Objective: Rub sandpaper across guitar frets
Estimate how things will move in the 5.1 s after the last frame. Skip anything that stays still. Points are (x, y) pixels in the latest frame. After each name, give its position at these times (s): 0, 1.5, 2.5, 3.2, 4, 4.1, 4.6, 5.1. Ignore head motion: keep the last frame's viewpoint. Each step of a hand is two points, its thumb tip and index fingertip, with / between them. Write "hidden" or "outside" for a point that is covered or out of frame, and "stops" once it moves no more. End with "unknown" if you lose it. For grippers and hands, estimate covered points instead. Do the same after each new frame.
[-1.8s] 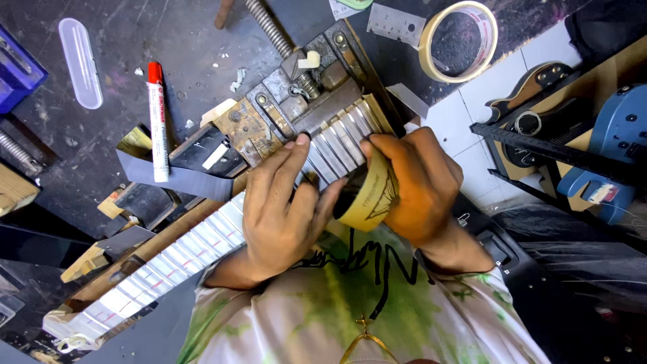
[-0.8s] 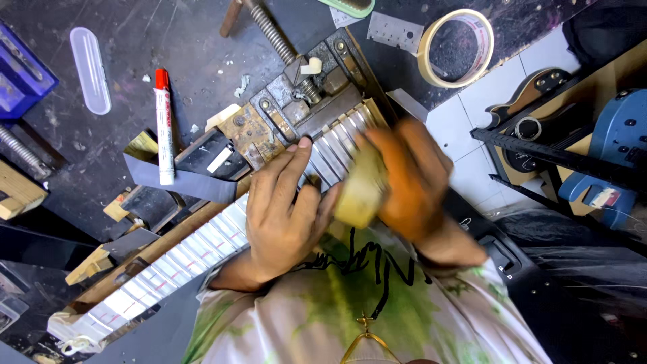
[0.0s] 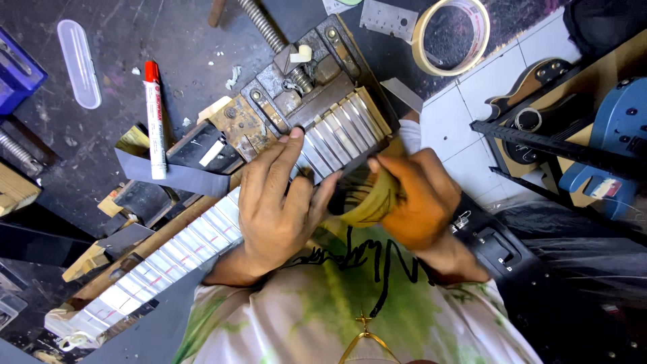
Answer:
yellow-backed sandpaper strip: (372, 198) (371, 203) (339, 156) (358, 185) (349, 175) (368, 198) (363, 195) (346, 163)
left hand: (338, 172)/(296, 195) (339, 173)/(297, 191) (302, 179)/(298, 191) (340, 173)/(300, 193) (331, 177)/(297, 193) (340, 174)/(300, 193) (339, 175)/(300, 193) (304, 178)/(299, 194)
right hand: (374, 166)/(377, 156) (366, 163)/(369, 150) (333, 109)/(344, 104) (361, 148)/(368, 143) (330, 156)/(351, 121) (370, 158)/(373, 146) (368, 155)/(373, 149) (347, 117)/(351, 120)

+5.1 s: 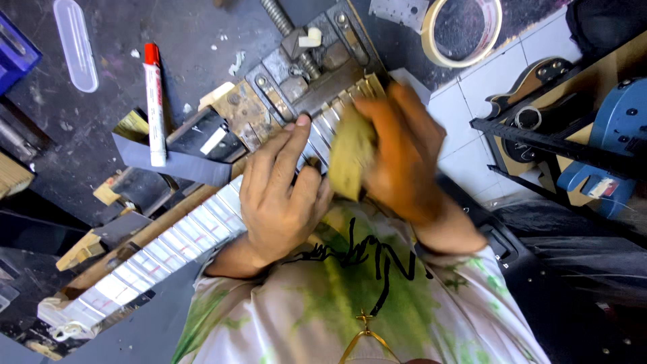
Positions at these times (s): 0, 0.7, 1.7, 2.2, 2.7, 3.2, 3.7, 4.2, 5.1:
yellow-backed sandpaper strip: (350, 154) (372, 186) (367, 176) (357, 184) (354, 154) (332, 131) (333, 131) (333, 135) (325, 130)
left hand: (307, 167)/(301, 184) (346, 163)/(305, 179) (346, 162)/(304, 181) (345, 161)/(301, 183) (320, 170)/(302, 182) (309, 165)/(300, 183) (333, 169)/(304, 173) (330, 172)/(307, 163) (322, 168)/(313, 147)
right hand: (352, 107)/(357, 109) (376, 151)/(382, 145) (367, 131)/(377, 132) (368, 149)/(371, 129) (364, 124)/(369, 109) (363, 104)/(354, 89) (349, 107)/(352, 90) (348, 104)/(351, 86) (356, 102)/(353, 92)

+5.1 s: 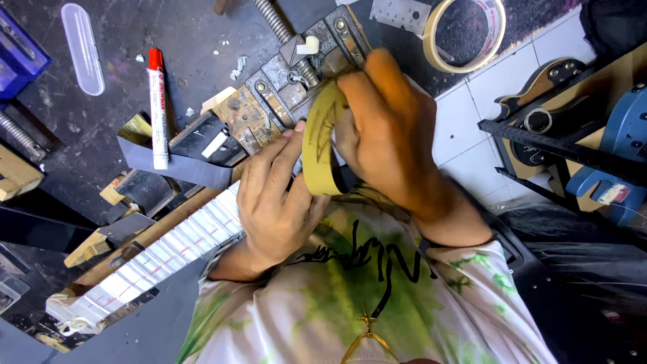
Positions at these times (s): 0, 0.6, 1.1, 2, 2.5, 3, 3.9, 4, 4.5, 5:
yellow-backed sandpaper strip: (323, 139) (356, 187) (369, 196) (383, 201) (371, 194) (357, 184) (374, 197) (373, 195) (361, 196) (360, 190)
left hand: (319, 177)/(312, 154) (294, 172)/(292, 194) (298, 174)/(297, 194) (345, 174)/(300, 191) (341, 174)/(298, 190) (340, 173)/(299, 192) (342, 173)/(301, 189) (342, 174)/(300, 188) (343, 177)/(300, 191) (343, 175)/(300, 195)
right hand: (355, 111)/(352, 101) (365, 142)/(369, 131) (372, 148)/(378, 145) (382, 165)/(390, 150) (375, 153)/(381, 143) (352, 145)/(366, 132) (373, 155)/(375, 146) (376, 153)/(377, 141) (368, 148)/(372, 140) (367, 146)/(375, 145)

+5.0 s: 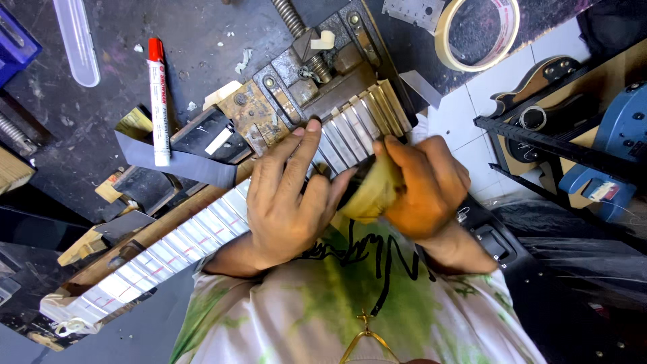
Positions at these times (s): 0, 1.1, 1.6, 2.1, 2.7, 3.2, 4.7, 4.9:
yellow-backed sandpaper strip: (371, 188) (404, 254) (383, 248) (383, 268) (373, 273) (374, 286) (369, 281) (363, 286)
left hand: (355, 173)/(310, 192) (374, 248)/(369, 223) (349, 236)/(358, 237) (365, 250)/(381, 246) (367, 258)/(378, 255) (361, 254)/(367, 246) (350, 254)/(358, 243) (344, 259)/(357, 249)
right hand: (379, 143)/(388, 142) (387, 245)/(380, 231) (420, 233)/(410, 245) (397, 269)/(380, 254) (388, 261)/(377, 242) (402, 123)/(404, 117) unknown

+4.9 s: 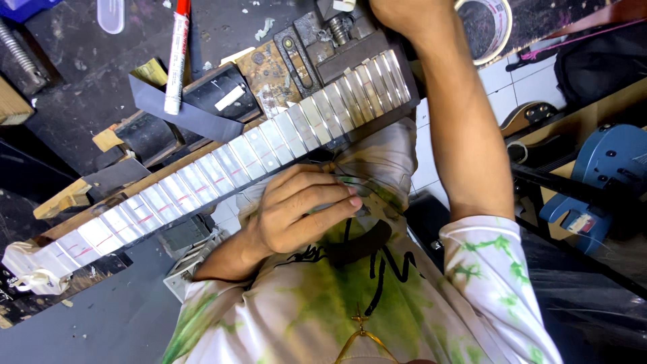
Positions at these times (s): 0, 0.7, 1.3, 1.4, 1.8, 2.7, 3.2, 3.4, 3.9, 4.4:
yellow-backed sandpaper strip: (366, 240) (372, 224) (379, 223) (384, 219) (343, 238) (380, 206) (377, 205) (378, 204) (374, 201) (376, 197)
left hand: (349, 209)/(362, 206) (354, 202)/(350, 190) (354, 178)/(353, 166) (355, 178)/(351, 166) (357, 182)/(356, 170) (369, 205)/(374, 202) (374, 213)/(375, 204) (376, 214)/(374, 203) (370, 206)/(369, 196) (371, 202)/(372, 190)

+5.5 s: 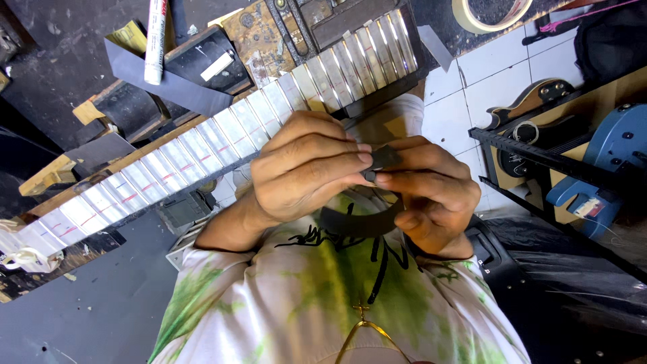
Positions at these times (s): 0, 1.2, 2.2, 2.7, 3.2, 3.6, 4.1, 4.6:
yellow-backed sandpaper strip: (372, 197) (385, 203) (380, 190) (385, 191) (404, 160) (389, 147) (375, 129) (360, 102)
left hand: (369, 179)/(365, 155) (363, 198)/(373, 188) (356, 167)/(365, 165) (357, 162)/(369, 160) (357, 156)/(342, 133) (349, 95)/(329, 73) (361, 104)/(336, 68) (335, 107)/(333, 69)
right hand: (403, 219)/(383, 181) (387, 202)/(395, 167) (389, 165)/(383, 164) (372, 155)/(371, 155) (386, 132)/(398, 118) (393, 105)/(401, 96) (378, 87)/(390, 73) (369, 61)/(381, 41)

